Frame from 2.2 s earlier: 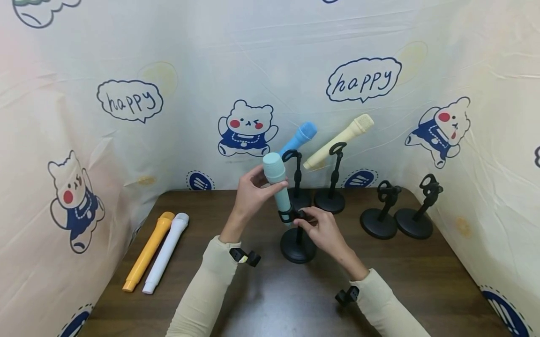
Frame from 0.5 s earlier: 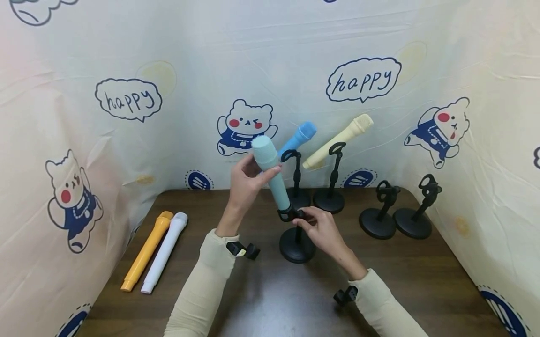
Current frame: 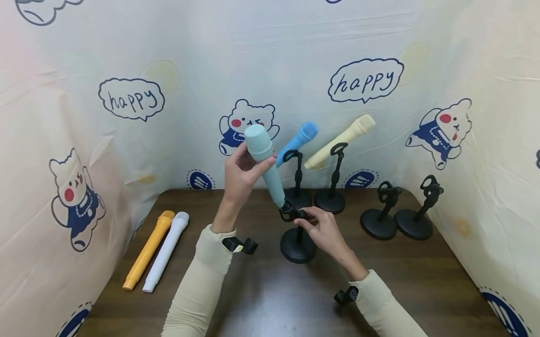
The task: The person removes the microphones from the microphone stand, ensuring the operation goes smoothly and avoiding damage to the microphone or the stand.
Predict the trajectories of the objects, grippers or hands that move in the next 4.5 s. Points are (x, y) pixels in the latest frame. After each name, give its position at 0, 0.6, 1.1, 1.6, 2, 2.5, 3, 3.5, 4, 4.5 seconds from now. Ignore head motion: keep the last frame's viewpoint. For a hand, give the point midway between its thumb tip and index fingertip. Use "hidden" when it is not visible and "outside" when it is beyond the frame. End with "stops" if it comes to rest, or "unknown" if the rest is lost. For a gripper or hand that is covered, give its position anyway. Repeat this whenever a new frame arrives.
teal microphone: (267, 167) (245, 172) (233, 184) (215, 197) (208, 207) (199, 219) (193, 231) (190, 238) (186, 243) (185, 246)
left hand: (259, 148) (240, 153) (230, 163) (216, 179) (212, 188) (203, 197) (193, 208) (189, 215) (185, 222) (182, 227)

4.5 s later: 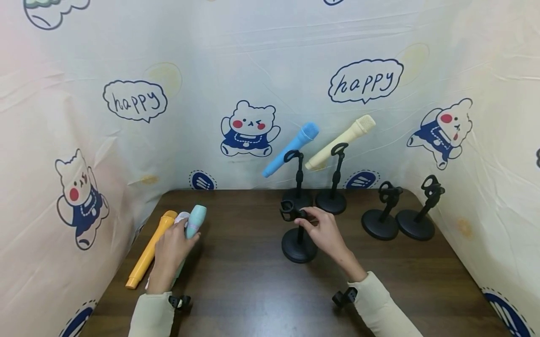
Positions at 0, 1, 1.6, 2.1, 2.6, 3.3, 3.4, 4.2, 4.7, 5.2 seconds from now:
left hand: (184, 227) (183, 238) (183, 236) (182, 237) (182, 238) (182, 237) (183, 234) (238, 210) (275, 208) (280, 208)
right hand: (289, 218) (289, 218) (289, 218) (289, 218) (289, 218) (288, 218) (288, 219) (291, 226) stops

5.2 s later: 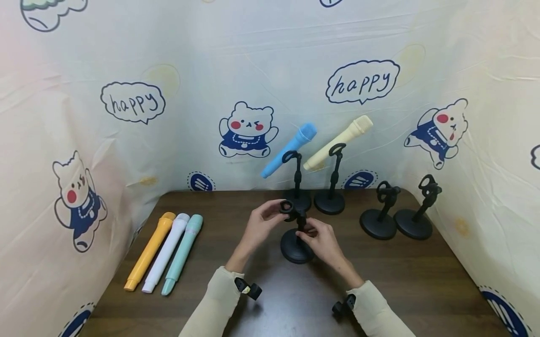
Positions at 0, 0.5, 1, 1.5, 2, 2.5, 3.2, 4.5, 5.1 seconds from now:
black microphone stand: (300, 232) (305, 229) (316, 226) (329, 222) (340, 217) (346, 214) stops
left hand: (279, 209) (284, 206) (290, 202) (294, 196) (299, 189) (303, 184) (313, 180) (330, 168) (329, 170)
right hand: (290, 230) (296, 226) (306, 223) (320, 218) (333, 215) (340, 212) stops

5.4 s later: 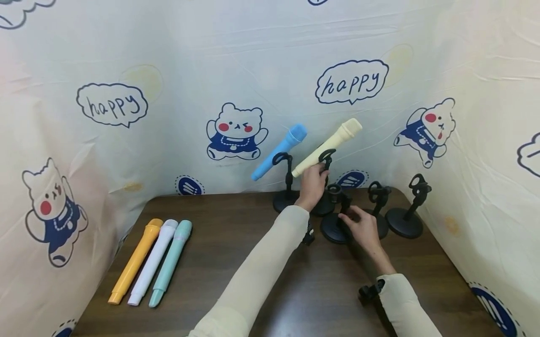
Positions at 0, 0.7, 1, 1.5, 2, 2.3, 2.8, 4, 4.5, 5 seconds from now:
cream microphone: (327, 147) (329, 142) (327, 140) (315, 140) (304, 142) (297, 144) (291, 150) (283, 187) stops
black microphone stand: (323, 185) (323, 182) (321, 181) (314, 184) (305, 188) (300, 191) (294, 199) (284, 232) stops
left hand: (321, 171) (322, 168) (319, 169) (311, 170) (302, 170) (296, 173) (289, 179) (281, 212) (281, 213) (265, 207)
right hand: (334, 213) (335, 213) (335, 213) (334, 213) (334, 213) (338, 212) (324, 218) (274, 224) stops

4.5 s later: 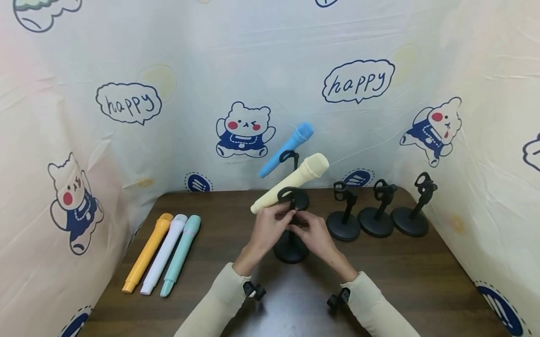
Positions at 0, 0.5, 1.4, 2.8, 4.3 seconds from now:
cream microphone: (291, 183) (291, 183) (291, 183) (275, 189) (278, 187)
left hand: (288, 208) (273, 202) (283, 187) (273, 195) (274, 177)

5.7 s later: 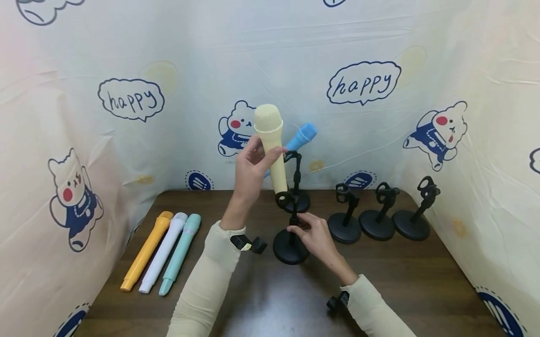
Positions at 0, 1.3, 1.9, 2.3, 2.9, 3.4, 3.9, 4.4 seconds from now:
cream microphone: (273, 151) (219, 173) (205, 198) (201, 217) (191, 237) (192, 248) (198, 255) (197, 255)
left hand: (269, 141) (215, 156) (204, 182) (196, 200) (186, 221) (189, 234) (194, 245) (194, 244)

